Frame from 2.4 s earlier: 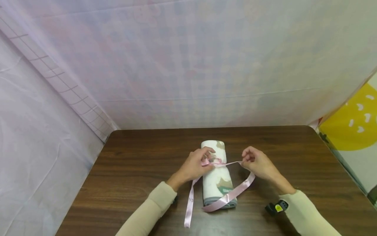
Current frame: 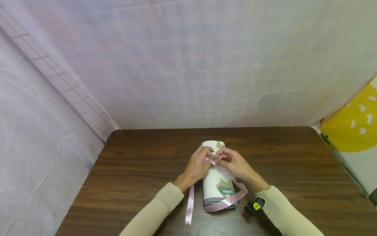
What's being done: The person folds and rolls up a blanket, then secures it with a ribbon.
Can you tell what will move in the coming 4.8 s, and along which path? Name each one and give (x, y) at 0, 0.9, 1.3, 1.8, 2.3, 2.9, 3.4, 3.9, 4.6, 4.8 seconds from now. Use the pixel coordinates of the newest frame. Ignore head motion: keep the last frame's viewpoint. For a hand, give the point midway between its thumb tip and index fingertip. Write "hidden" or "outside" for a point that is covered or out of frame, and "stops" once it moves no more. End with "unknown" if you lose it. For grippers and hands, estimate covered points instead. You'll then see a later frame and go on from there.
left hand: (216, 155) (216, 156) (214, 156) (213, 155) (212, 152) (212, 150) (211, 148) (208, 147) stops
right hand: (221, 159) (219, 160) (220, 158) (221, 156) (222, 154) (221, 157) (224, 155) (232, 148) stops

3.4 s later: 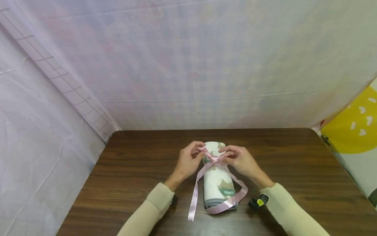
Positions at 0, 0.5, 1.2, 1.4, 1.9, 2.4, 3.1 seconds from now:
left hand: (211, 148) (208, 147) (207, 149) (207, 149) (204, 150) (199, 152) (194, 157)
right hand: (224, 156) (231, 149) (233, 148) (232, 149) (237, 149) (244, 152) (247, 160)

